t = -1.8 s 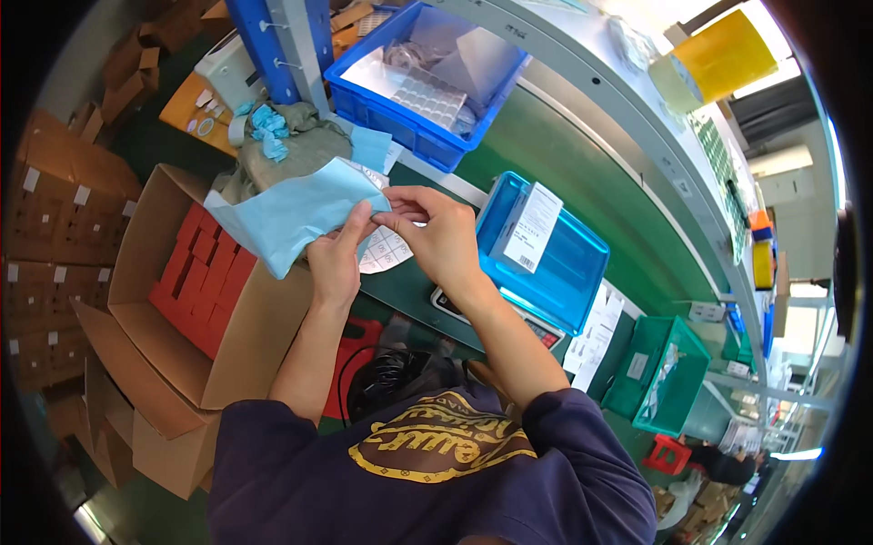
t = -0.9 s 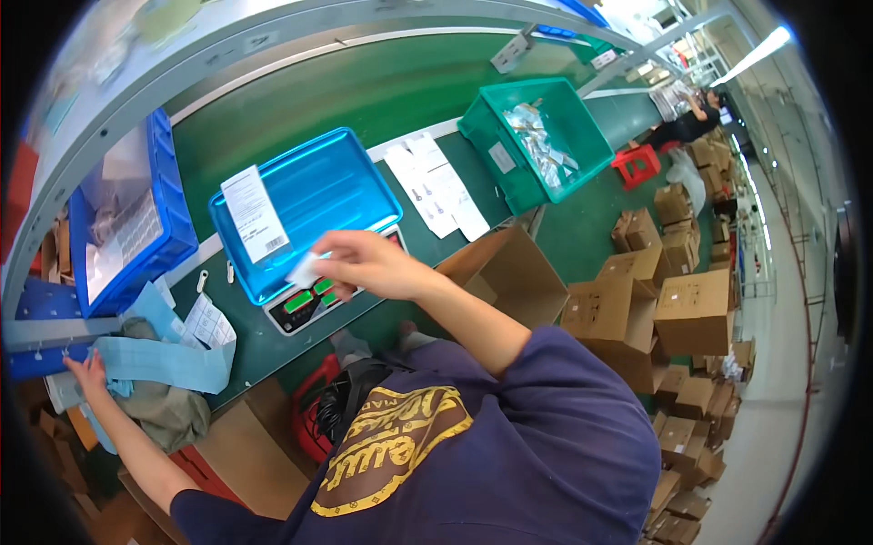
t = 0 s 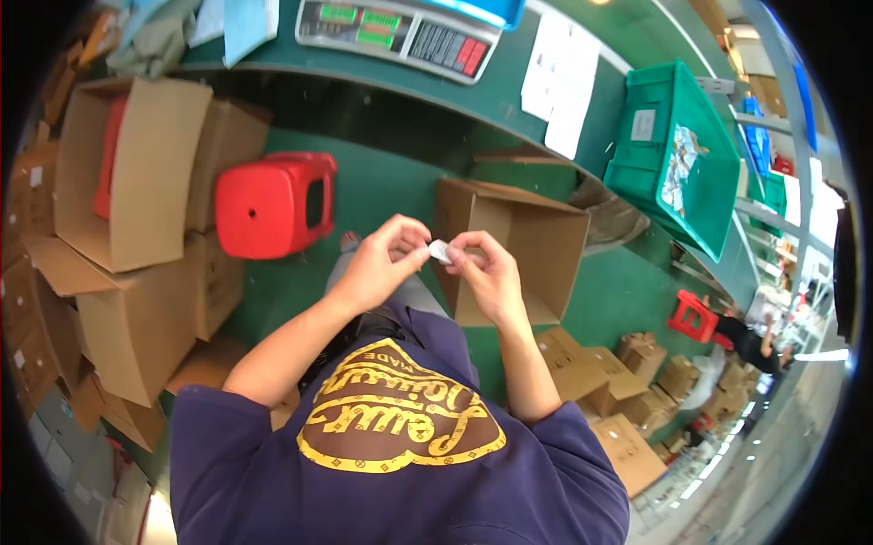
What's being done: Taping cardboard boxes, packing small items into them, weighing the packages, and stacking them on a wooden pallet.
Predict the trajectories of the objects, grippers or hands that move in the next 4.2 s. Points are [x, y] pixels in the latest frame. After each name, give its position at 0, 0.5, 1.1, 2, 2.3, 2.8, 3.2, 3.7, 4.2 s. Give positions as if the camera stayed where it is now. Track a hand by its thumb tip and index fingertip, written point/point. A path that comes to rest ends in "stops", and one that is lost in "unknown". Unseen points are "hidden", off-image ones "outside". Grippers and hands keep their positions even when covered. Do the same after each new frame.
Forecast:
small white sticker label: [439, 251] [414, 212] [441, 218] [447, 223] [452, 223] [451, 224] hidden hidden hidden
open empty cardboard box: [516, 252] [461, 249] [480, 246] [483, 244] [486, 243] [480, 244] [475, 237] [523, 260] [535, 236]
left hand: [427, 255]/[424, 237] [480, 297]/[454, 265] [486, 287]/[470, 259] [491, 282]/[476, 258] [490, 280]/[474, 256] [490, 285]/[474, 258] [455, 307]/[448, 286] [348, 263]/[348, 241] [413, 174]/[425, 160]
right hand: [459, 250]/[460, 238] [421, 209]/[423, 208] [442, 218]/[448, 217] [448, 221]/[453, 218] [455, 219]/[458, 216] [443, 214]/[444, 208] [398, 236]/[402, 227] [452, 254]/[473, 237] [466, 216]/[473, 201]

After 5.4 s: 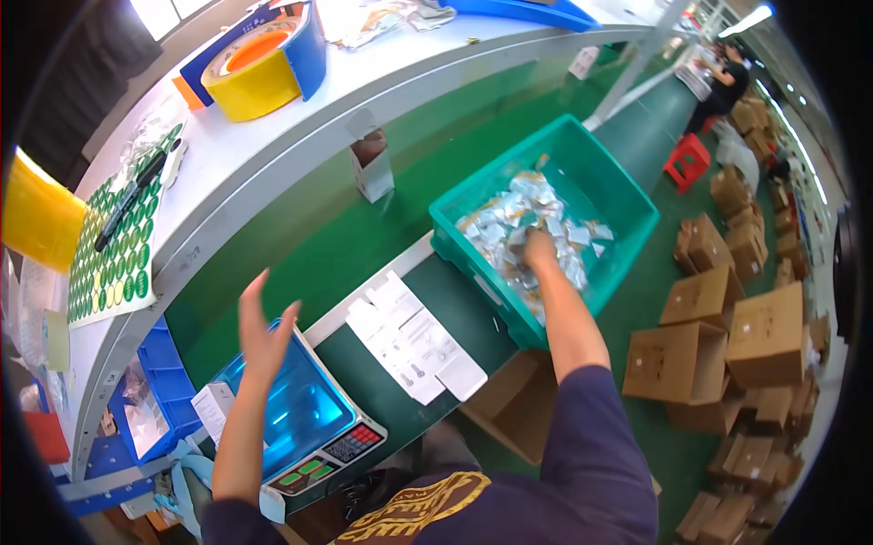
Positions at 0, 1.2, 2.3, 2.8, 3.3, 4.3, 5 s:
white product box: [216, 410] [216, 410] [216, 410] [216, 410] [222, 426] [216, 438] [216, 438]
white product box: [371, 166] [305, 513] outside outside [241, 401] [236, 409] [236, 409]
left hand: [287, 308]/[258, 273] [335, 509]/[270, 449] outside/[278, 509] outside/[297, 534] [220, 432]/[199, 415] [204, 476]/[199, 469] [208, 469]/[191, 465]
right hand: [513, 248]/[526, 228] [339, 526]/[359, 462] outside outside/[299, 534] [229, 369]/[240, 332] [371, 427]/[364, 416] [334, 445]/[327, 433]

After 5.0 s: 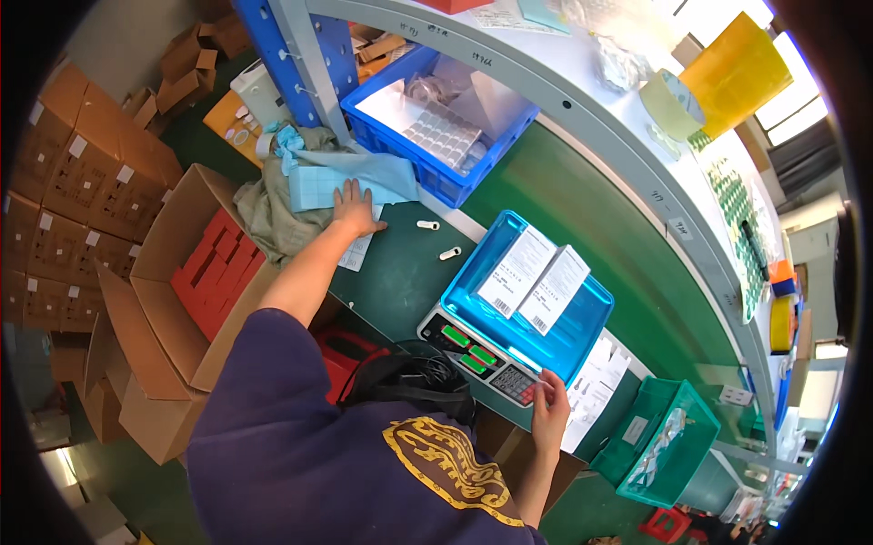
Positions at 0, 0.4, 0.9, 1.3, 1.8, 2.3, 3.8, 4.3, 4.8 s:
white product box: [737, 395] [737, 395] [737, 395] [737, 395] [737, 395] hidden [725, 364] [738, 434] outside
left hand: [374, 207]/[368, 183] [401, 189]/[400, 183] [544, 448]/[562, 439] [543, 456]/[553, 448] [632, 445]/[634, 439] [656, 407]/[658, 398] [640, 511]/[641, 503] [674, 503]/[691, 494] outside
right hand: [544, 384]/[548, 373] [602, 426]/[606, 418] [612, 442]/[611, 438] [635, 450]/[644, 444] [462, 501]/[467, 498] outside [726, 369]/[729, 365] [722, 457]/[725, 452] outside

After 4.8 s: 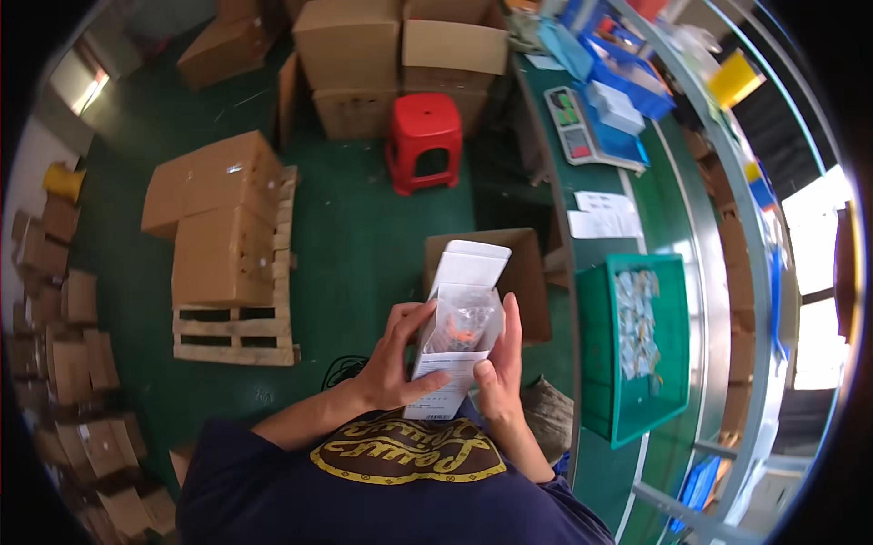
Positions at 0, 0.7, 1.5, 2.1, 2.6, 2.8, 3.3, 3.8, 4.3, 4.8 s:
white product box: [454, 341] [386, 247] [410, 120] [653, 175] hidden hidden hidden hidden hidden hidden
foldable printed cardboard carton: [286, 98] [286, 98] hidden hidden [289, 45] [278, 36] [275, 47] [232, 9] [160, 31] [89, 219]
left hand: [447, 378]/[432, 306] [374, 214]/[354, 162] [418, 82]/[426, 76] [400, 77]/[401, 75] [288, 62]/[276, 67] [287, 71]/[274, 69] [279, 87]/[274, 88] [231, 42]/[229, 41] [217, 31]/[196, 33] [216, 63]/[170, 81]
right hand: [476, 360]/[481, 311] [384, 199]/[372, 190] [422, 94]/[455, 94] [663, 181]/[658, 192] [421, 36]/[420, 36] [350, 46]/[348, 48] [311, 21]/[311, 22] [225, 24]/[230, 27] outside [147, 46]/[105, 89]

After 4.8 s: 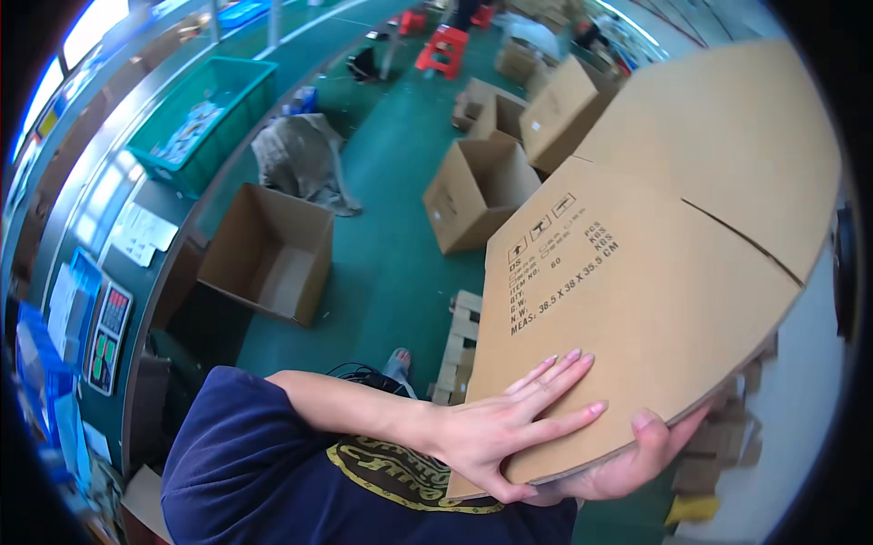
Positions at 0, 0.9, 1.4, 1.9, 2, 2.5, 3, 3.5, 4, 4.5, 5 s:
open empty cardboard box: [269, 253] [269, 253] [269, 253] [269, 253] [269, 253] [269, 253] [269, 253] [269, 253] [273, 260] [269, 302] [271, 248]
foldable printed cardboard carton: [655, 259] [386, 62] [373, 110] [353, 121] [366, 111] [374, 103] [374, 104] [371, 116] [372, 120] [373, 118] [365, 98]
blue and orange tape dispenser: hidden [49, 125] [49, 125] hidden [47, 123] [289, 35] [293, 56] stops
left hand: [529, 486]/[605, 400] [414, 114]/[403, 87] [115, 73]/[108, 79] unknown
right hand: [680, 409]/[708, 354] [410, 80]/[412, 65] [391, 97]/[392, 93] [389, 115]/[398, 115] [392, 117]/[399, 117] [395, 107]/[399, 102] [391, 102]/[395, 99] [387, 92]/[390, 88] [387, 92]/[388, 88] [385, 96]/[385, 91] [376, 103]/[379, 95]

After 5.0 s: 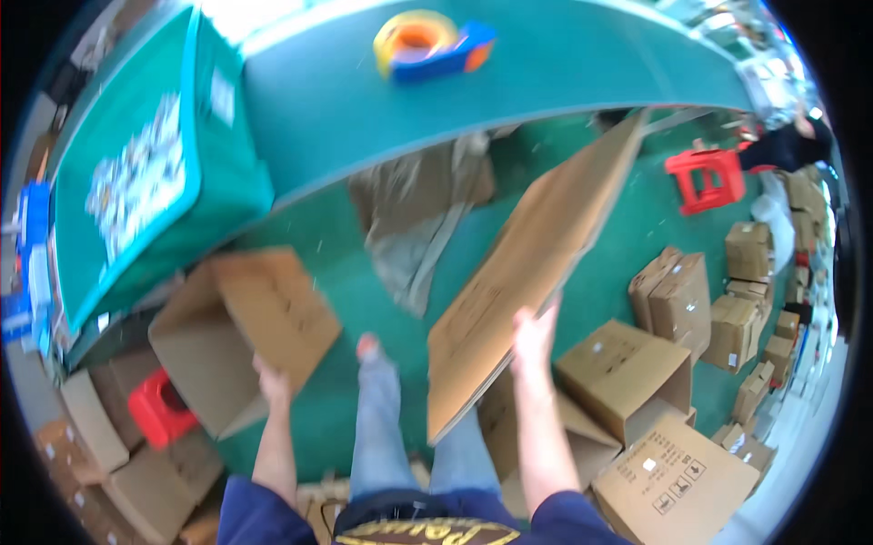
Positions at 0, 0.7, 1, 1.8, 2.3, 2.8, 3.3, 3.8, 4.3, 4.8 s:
open empty cardboard box: [243, 334] [272, 315] stops
foldable printed cardboard carton: [525, 266] [609, 250] [593, 257] [576, 295] [588, 317] [561, 298] [563, 302] [555, 292] [551, 284] [556, 290]
left hand: [279, 364]/[255, 345] [558, 370]/[545, 324] [554, 365]/[556, 313] [483, 267]/[510, 221] [543, 315]/[566, 273] [535, 308]/[546, 280] [553, 317]/[571, 295] [513, 359]/[525, 340] [529, 250]/[509, 208] [555, 248]/[551, 202]
right hand: [520, 313]/[552, 283] [573, 307]/[594, 292] [612, 288]/[600, 275] [607, 418]/[651, 396] [582, 425]/[623, 405] [524, 372]/[554, 338] [688, 225]/[680, 216] [552, 294]/[565, 270] [585, 313]/[605, 294] [579, 360]/[568, 362]

